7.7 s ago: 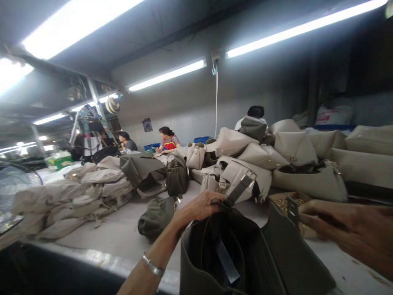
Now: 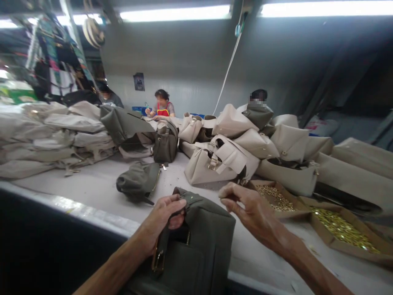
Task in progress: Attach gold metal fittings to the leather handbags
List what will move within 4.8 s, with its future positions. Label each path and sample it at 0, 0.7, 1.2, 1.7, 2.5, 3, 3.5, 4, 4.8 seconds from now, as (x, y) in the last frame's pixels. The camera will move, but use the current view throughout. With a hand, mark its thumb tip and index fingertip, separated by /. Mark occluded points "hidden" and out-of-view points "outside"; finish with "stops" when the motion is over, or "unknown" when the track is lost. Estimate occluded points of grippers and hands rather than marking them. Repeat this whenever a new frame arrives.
olive green leather handbag: (196, 246) (190, 246) (191, 249) (190, 247) (192, 245) (190, 249) stops
small gold stud fitting: (220, 198) (191, 199) (189, 197) (192, 202) (191, 202) (190, 201) (187, 203) (192, 202) (192, 202)
right hand: (224, 198)/(223, 201) (193, 200)/(195, 204) (193, 200)/(197, 208) (195, 201)/(193, 203) (194, 201)/(195, 209) (194, 202)/(195, 206) (187, 201)/(197, 205) (193, 202)/(194, 203) (192, 197)/(193, 198)

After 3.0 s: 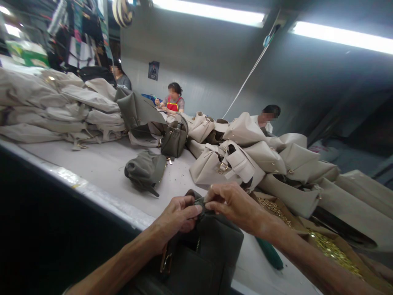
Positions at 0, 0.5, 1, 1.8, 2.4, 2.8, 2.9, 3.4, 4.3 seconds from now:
olive green leather handbag: (204, 250) (203, 253) (206, 253) (205, 253) (206, 251) (206, 251) (206, 251) (202, 254) (195, 258)
right hand: (209, 204)/(210, 208) (202, 202)/(212, 207) (211, 204)/(210, 205) (209, 199)/(208, 200) (207, 200)/(210, 200) (208, 204)/(213, 208) (207, 203)/(214, 206) (207, 199)/(208, 199) (203, 198)/(208, 208)

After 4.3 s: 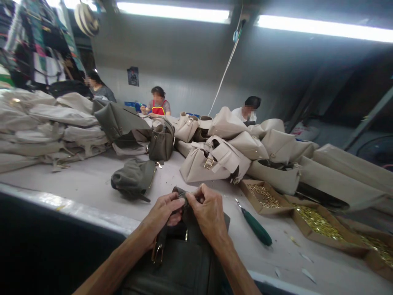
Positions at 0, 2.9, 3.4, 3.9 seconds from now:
olive green leather handbag: (184, 250) (210, 248) (204, 245) (208, 238)
left hand: (189, 199)/(184, 204) (184, 192)/(197, 179) (179, 195)/(200, 182) (178, 189)/(191, 187)

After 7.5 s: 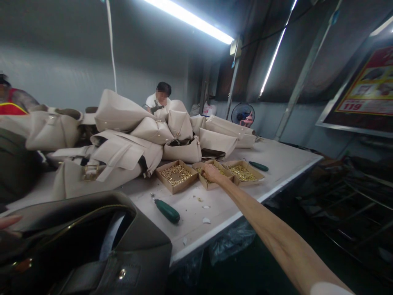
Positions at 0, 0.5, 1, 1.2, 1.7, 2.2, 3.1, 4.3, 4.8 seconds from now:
olive green leather handbag: hidden hidden (68, 266) (62, 283) outside outside outside outside outside
flat gold backing washer: hidden hidden (164, 168) (63, 199) outside outside hidden hidden hidden
right hand: (201, 175)/(202, 171) (202, 169)/(203, 169) (166, 164)/(170, 166) (53, 201)/(75, 199) outside outside outside (8, 233)/(3, 237) (1, 231)/outside

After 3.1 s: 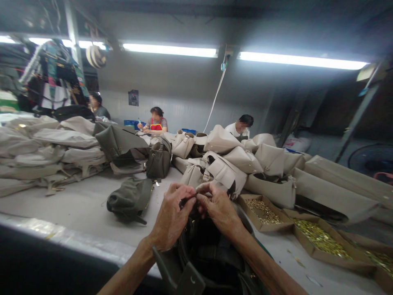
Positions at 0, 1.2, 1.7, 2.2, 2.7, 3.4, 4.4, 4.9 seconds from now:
olive green leather handbag: (209, 252) (211, 272) (214, 274) (219, 269) (211, 265) (213, 263) (216, 270) (217, 270)
left hand: (192, 198)/(196, 195) (181, 212)/(190, 200) (183, 212)/(190, 197) (181, 204)/(184, 195) (178, 204)/(178, 197) (177, 209)/(176, 201) (182, 210)/(179, 202) (182, 211)/(181, 202)
right hand: (196, 195)/(197, 193) (196, 206)/(196, 207) (197, 204)/(198, 206) (198, 205)/(200, 207) (188, 217)/(186, 220) (183, 222)/(182, 224) (185, 221)/(190, 224) (190, 224)/(189, 227)

